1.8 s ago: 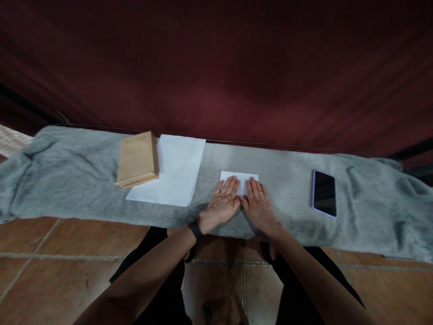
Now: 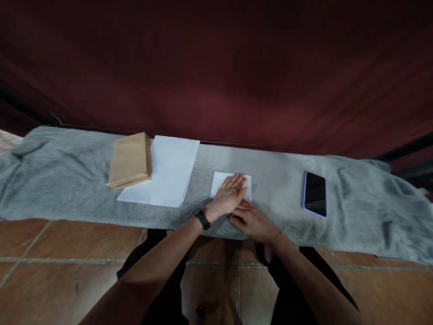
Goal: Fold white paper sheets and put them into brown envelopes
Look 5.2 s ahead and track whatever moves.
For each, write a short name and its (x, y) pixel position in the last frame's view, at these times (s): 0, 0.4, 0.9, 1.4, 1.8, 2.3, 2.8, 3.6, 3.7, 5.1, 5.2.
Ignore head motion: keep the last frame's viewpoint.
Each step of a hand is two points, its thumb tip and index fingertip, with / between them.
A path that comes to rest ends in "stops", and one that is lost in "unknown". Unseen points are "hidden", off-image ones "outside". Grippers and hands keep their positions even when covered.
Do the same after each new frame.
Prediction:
left hand: (245, 190)/(246, 180) (237, 192)/(237, 179) (229, 193)/(228, 178) (230, 196)/(232, 182) (231, 197)/(233, 183) (230, 196)/(232, 183) (229, 197)/(231, 182) (231, 193)/(231, 179) (234, 195)/(235, 181) (247, 194)/(245, 179) (247, 195)/(245, 180)
right hand: (230, 219)/(224, 215) (241, 200)/(234, 201) (236, 196)/(236, 182) (236, 193)/(239, 179) (237, 196)/(242, 180) (233, 205)/(237, 187) (231, 209)/(234, 191) (243, 196)/(244, 181) (245, 195)/(244, 181) (251, 192)/(246, 179) (250, 192)/(245, 180)

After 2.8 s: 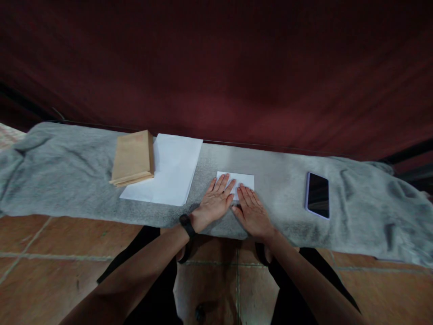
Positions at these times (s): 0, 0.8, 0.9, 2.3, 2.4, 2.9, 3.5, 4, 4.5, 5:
folded white paper sheet: (235, 186) (235, 186) (235, 186) (235, 186) (235, 186) (235, 186) (236, 187) (235, 186) (234, 186) (243, 180)
left hand: (232, 196)/(234, 182) (234, 193)/(234, 179) (237, 195)/(238, 180) (250, 194)/(248, 179) (249, 195)/(248, 179) (244, 199)/(245, 184) (228, 191)/(227, 177) (223, 180)/(223, 174) (225, 173)/(220, 175) (232, 184)/(231, 180)
right hand: (234, 209)/(237, 190) (246, 196)/(247, 181) (248, 195)/(247, 181) (254, 192)/(249, 179) (253, 192)/(248, 180) (248, 197)/(245, 184) (233, 206)/(236, 190) (227, 209)/(228, 193) (237, 200)/(233, 184) (254, 182)/(250, 180)

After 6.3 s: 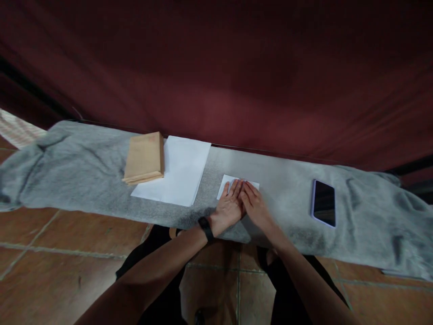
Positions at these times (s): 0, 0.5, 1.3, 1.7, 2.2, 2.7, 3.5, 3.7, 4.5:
left hand: (245, 202)/(248, 186) (242, 203)/(245, 186) (243, 202)/(243, 188) (238, 188)/(239, 178) (239, 190)/(239, 180) (248, 205)/(242, 186) (247, 210)/(249, 193) (246, 208)/(248, 191) (237, 198)/(236, 182)
right hand: (244, 194)/(240, 182) (242, 197)/(245, 185) (245, 198)/(246, 185) (246, 199)/(246, 185) (247, 199)/(247, 185) (245, 202)/(245, 187) (250, 201)/(252, 188) (245, 201)/(248, 187) (246, 201)/(253, 186)

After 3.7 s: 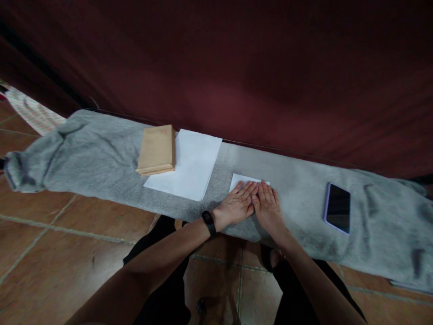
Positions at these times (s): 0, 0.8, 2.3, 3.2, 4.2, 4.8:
left hand: (255, 206)/(259, 189) (246, 196)/(247, 180) (250, 214)/(256, 201) (244, 196)/(244, 180) (249, 197)/(252, 183) (252, 197)/(256, 184)
right hand: (255, 199)/(258, 186) (256, 199)/(263, 185) (246, 196)/(243, 185) (250, 197)/(252, 184) (255, 203)/(259, 187) (255, 205)/(256, 189)

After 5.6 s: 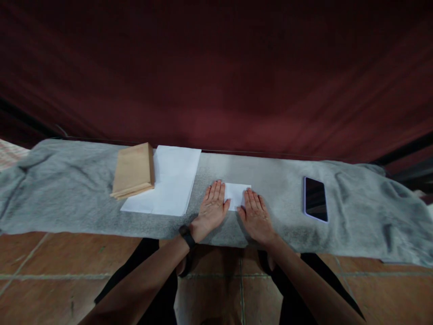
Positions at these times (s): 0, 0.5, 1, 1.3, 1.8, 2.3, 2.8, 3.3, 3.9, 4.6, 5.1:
left hand: (228, 201)/(223, 185) (233, 211)/(232, 194) (235, 215)/(234, 198) (233, 215)/(233, 198) (226, 204)/(228, 190) (226, 200)/(225, 186) (228, 200)/(221, 185) (230, 209)/(229, 192) (229, 218)/(233, 201) (230, 204)/(228, 189) (231, 200)/(232, 186)
right hand: (240, 208)/(245, 193) (240, 206)/(242, 192) (238, 205)/(237, 192) (238, 203)/(237, 191) (229, 199)/(229, 189) (233, 201)/(237, 188) (240, 203)/(246, 188) (239, 208)/(240, 194) (235, 217)/(232, 200) (238, 204)/(238, 191) (239, 201)/(239, 188)

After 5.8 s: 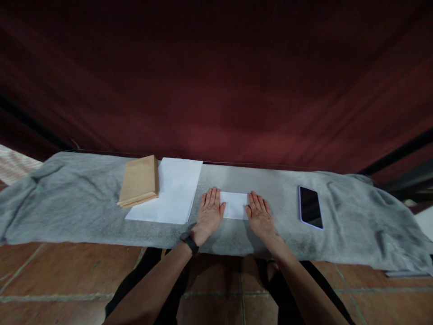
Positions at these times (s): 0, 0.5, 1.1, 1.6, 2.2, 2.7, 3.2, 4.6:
folded white paper sheet: (233, 206) (231, 207) (233, 200) (240, 200) (233, 204) stops
left hand: (223, 204)/(219, 192) (219, 198)/(223, 194) (222, 186)/(222, 193) (230, 201)/(227, 188) (221, 199)/(226, 189) (241, 211)/(243, 199) (237, 211)/(233, 196) (248, 231)/(248, 217)
right hand: (247, 208)/(249, 195) (248, 207)/(249, 195) (240, 211)/(234, 197) (249, 199)/(246, 197) (248, 210)/(248, 200) (247, 209)/(244, 198) (243, 210)/(245, 197) (243, 208)/(241, 198)

